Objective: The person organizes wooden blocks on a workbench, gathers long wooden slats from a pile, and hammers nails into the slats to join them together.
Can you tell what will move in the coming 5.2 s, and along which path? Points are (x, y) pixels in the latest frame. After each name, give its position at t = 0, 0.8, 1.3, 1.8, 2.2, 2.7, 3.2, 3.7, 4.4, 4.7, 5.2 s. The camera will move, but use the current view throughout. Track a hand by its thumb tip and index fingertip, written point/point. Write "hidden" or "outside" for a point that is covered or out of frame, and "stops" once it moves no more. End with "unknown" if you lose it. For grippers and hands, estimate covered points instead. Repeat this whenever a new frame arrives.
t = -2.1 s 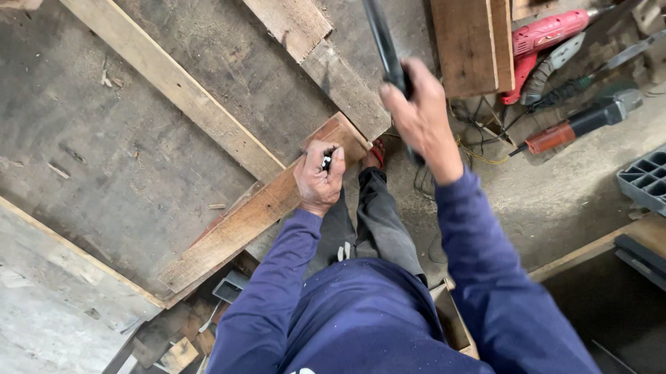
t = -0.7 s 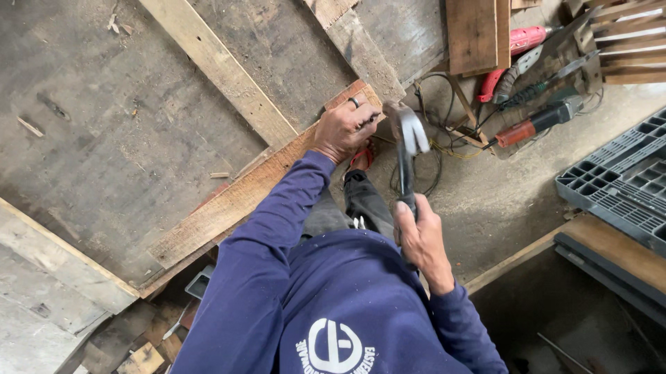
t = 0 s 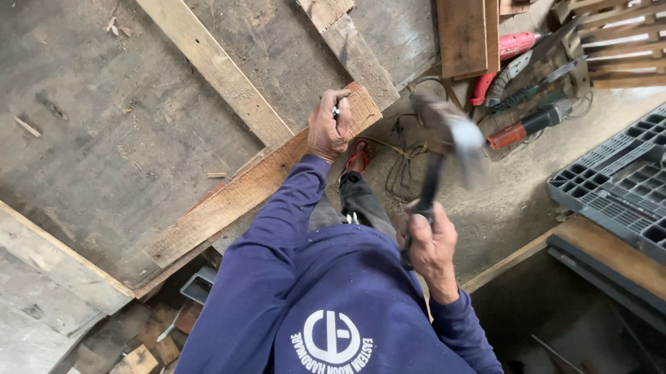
claw hammer with black grip: (435, 171) (450, 174) (399, 162) (396, 162) (466, 172) (388, 157) (401, 153) (400, 160) (562, 244) (500, 123) (632, 226)
long rough wooden slat: (260, 179) (257, 187) (255, 182) (252, 182) (249, 182) (248, 187) (253, 188) (255, 189) (242, 190) (242, 193) (247, 197)
bunch of nails: (336, 111) (327, 105) (316, 94) (318, 92) (310, 87) (303, 89) (322, 109) (340, 114) (308, 116) (303, 114) (301, 119)
left hand: (346, 102)/(347, 95) (337, 98)/(331, 93) (324, 87)/(326, 85) (322, 84)/(323, 73) (316, 86)/(317, 70) (316, 78)/(316, 80) (340, 101)/(339, 105) (352, 111)/(348, 104) (318, 102)/(317, 97) (307, 102)/(309, 99) (302, 106)/(305, 103)
right hand: (419, 216)/(413, 212) (420, 210)/(416, 208) (413, 201)/(409, 202) (399, 190)/(401, 199) (407, 195)/(410, 190) (388, 186)/(393, 190) (398, 185)/(403, 191) (402, 196)/(407, 201) (453, 224)/(444, 201) (434, 193)/(430, 188) (563, 229)/(506, 200)

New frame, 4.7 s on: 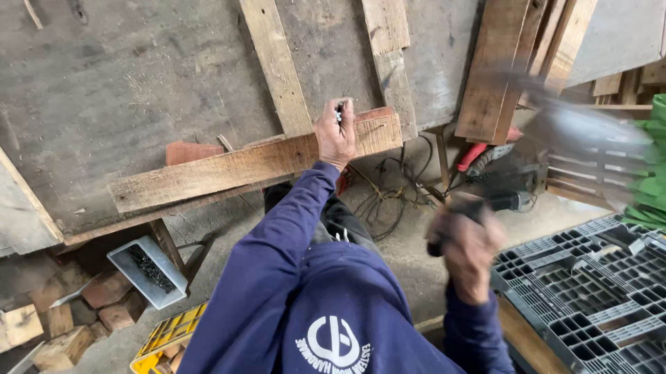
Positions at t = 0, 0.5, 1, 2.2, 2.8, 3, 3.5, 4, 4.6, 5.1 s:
claw hammer with black grip: (520, 171) (609, 279) (614, 249) (407, 219) (406, 175) (513, 182) (545, 181) (536, 177) (625, 248) (410, 177)
long rough wooden slat: (255, 164) (259, 170) (261, 167) (277, 154) (278, 165) (279, 162) (274, 165) (273, 169) (271, 163) (276, 170)
bunch of nails: (339, 112) (336, 117) (337, 111) (347, 99) (348, 109) (347, 106) (344, 107) (344, 113) (341, 104) (346, 110)
right hand: (446, 215)/(441, 211) (554, 271)/(510, 236) (582, 272)/(556, 217) (453, 193)/(458, 181) (408, 208)/(404, 217) (482, 236)/(453, 224) (505, 221)/(486, 203) (479, 210)/(462, 221) (595, 256)/(554, 213) (403, 193)/(401, 202)

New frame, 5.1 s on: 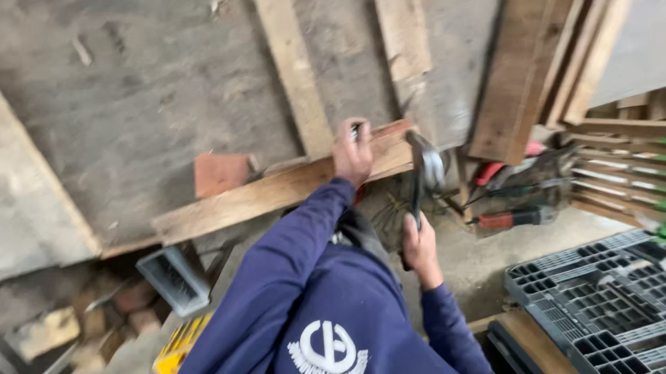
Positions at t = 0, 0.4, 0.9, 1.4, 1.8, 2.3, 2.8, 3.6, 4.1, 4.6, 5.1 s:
claw hammer with black grip: (418, 192) (473, 117) (453, 83) (469, 87) stops
long rough wooden slat: (285, 189) (310, 175) (235, 129) (241, 104) (218, 98) (208, 103) (248, 123) (248, 135) (246, 121) (276, 175) (280, 162)
bunch of nails: (355, 131) (304, 115) (228, 92) (219, 78) (184, 87) (180, 87) (208, 112) (250, 94) (278, 157) (298, 203) (285, 215)
reddish-brown wooden block: (391, 129) (401, 120) (322, 60) (312, 58) (268, 51) (264, 54) (308, 74) (313, 42) (313, 36) (374, 113) (379, 129)
reddish square wooden block: (222, 173) (222, 173) (222, 173) (222, 173) (222, 173) (222, 173) (222, 173) (222, 173) (222, 173) (222, 173) (211, 199)
left hand: (366, 120)/(364, 117) (362, 156)/(341, 150) (255, 99)/(244, 98) (240, 85)/(227, 82) (207, 94)/(198, 91) (204, 94)/(196, 95) (233, 114)/(223, 116) (261, 91)/(259, 84) (245, 204)/(254, 205) (310, 193)/(289, 184) (267, 195)/(218, 191)
right hand: (411, 211)/(408, 220) (463, 153)/(472, 152) (434, 148)/(454, 127) (367, 139)/(380, 116) (390, 159)/(391, 149) (375, 131)/(377, 123) (355, 135)/(364, 105) (312, 118)/(299, 67) (291, 121)/(244, 89) (334, 170)/(304, 133) (336, 175)/(322, 136)

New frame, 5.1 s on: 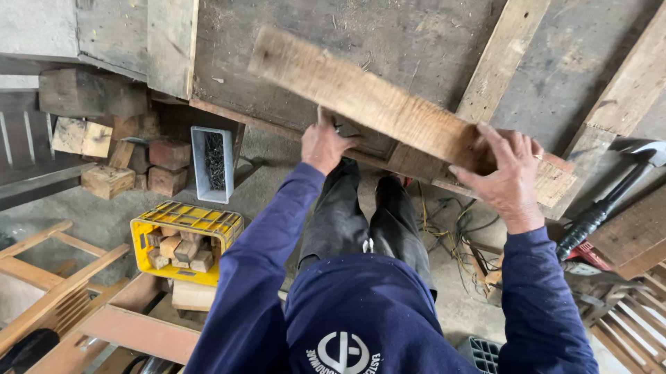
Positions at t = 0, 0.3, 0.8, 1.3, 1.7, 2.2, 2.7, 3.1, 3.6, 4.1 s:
long rough wooden slat: (411, 119) (405, 123) (417, 138) (432, 142) (422, 131) (420, 147) (415, 136) (414, 140) (406, 104) (405, 109)
bunch of nails: (363, 170) (353, 171) (335, 174) (348, 178) (358, 181) hidden hidden hidden (376, 152) hidden
reddish-brown wooden block: (557, 162) (547, 156) (561, 163) (570, 165) (569, 172) (564, 168) (546, 162) (544, 165) (542, 172) hidden
reddish square wooden block: (322, 103) (300, 113) (280, 85) stops
pale brown wooden block: (416, 162) (416, 162) (416, 162) (416, 162) (416, 162) (416, 162) (416, 162) (416, 162) (403, 152) (426, 62)
left hand: (359, 139)/(320, 101) (329, 127)/(284, 100) (359, 168)/(343, 138) (411, 166)/(424, 116) (388, 182)/(371, 152) (404, 170)/(391, 154) (251, 71)/(253, 69) (256, 99)/(264, 98) (379, 176)/(382, 124) (375, 116)/(364, 100)
right hand: (452, 172)/(478, 126) (448, 172)/(472, 129) (451, 179)/(467, 133) (459, 183)/(476, 134) (465, 179)/(488, 134) (457, 181)/(469, 140) (445, 174)/(460, 134) (446, 178)/(460, 138) (457, 171)/(484, 128) (458, 175)/(485, 133)

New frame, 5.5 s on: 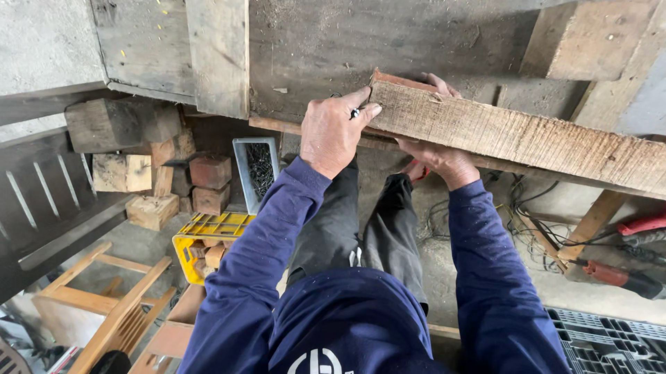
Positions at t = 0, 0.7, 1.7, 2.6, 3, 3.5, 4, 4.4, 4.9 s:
claw hammer with black grip: outside outside outside outside outside outside outside (589, 181) (536, 147)
long rough wooden slat: (531, 140) (519, 146) (518, 139) (568, 160) stops
bunch of nails: (355, 113) (346, 123) (345, 121) (517, 193) outside outside (645, 177) (474, 196) (403, 215)
reddish square wooden block: (404, 83) (402, 94) (397, 92) (411, 98) stops
left hand: (379, 107)/(368, 93) (376, 121)/(363, 107) (373, 118)/(362, 111) (545, 165)/(557, 175) outside outside (665, 166)/(665, 167) (472, 160)/(479, 176) (425, 215)/(434, 210)
right hand: (395, 134)/(416, 84) (392, 143)/(417, 95) (383, 144)/(426, 83) (514, 247)/(521, 229) outside outside (598, 238)/(636, 232) (481, 234)/(513, 228) (445, 225)/(472, 213)

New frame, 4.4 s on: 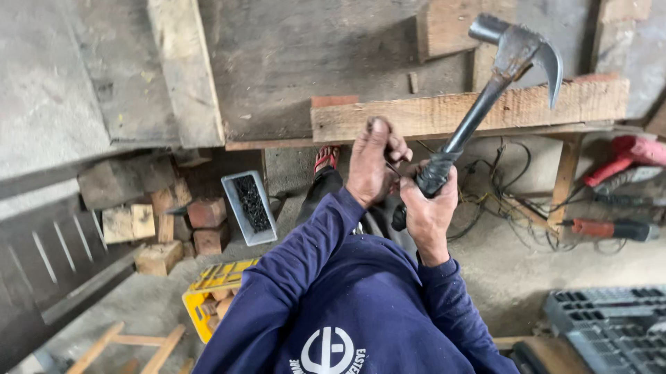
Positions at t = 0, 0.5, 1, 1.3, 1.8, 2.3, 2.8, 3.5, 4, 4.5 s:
claw hammer with black grip: (473, 116) (433, 96) (418, 154) (412, 160) (394, 156) (399, 146) (395, 154) (407, 168) (409, 191) (384, 161)
long rough wooden slat: (470, 112) (470, 112) (470, 112) (470, 112) (470, 112) (470, 112) (469, 97) (466, 95) (472, 97) (471, 101)
bunch of nails: (387, 151) (341, 182) (336, 109) (337, 115) (336, 117) (330, 106) (302, 113) (305, 113) (306, 117) (304, 122)
left hand: (374, 122)/(386, 134) (355, 176)/(364, 171) (346, 107)/(343, 99) (344, 113)/(341, 104) (344, 113)/(341, 105) (336, 107)/(334, 103) (319, 109)/(304, 107) (319, 111)/(308, 106) (321, 115)/(309, 109) (321, 117)/(308, 108)
right hand: (405, 180)/(425, 167) (373, 179)/(389, 163) (385, 214)/(405, 203) (388, 209)/(407, 201) (380, 208)/(390, 200) (383, 207)/(390, 204) (381, 209)/(387, 212) (385, 215)/(385, 221) (394, 230)/(380, 235) (375, 182)/(361, 187)

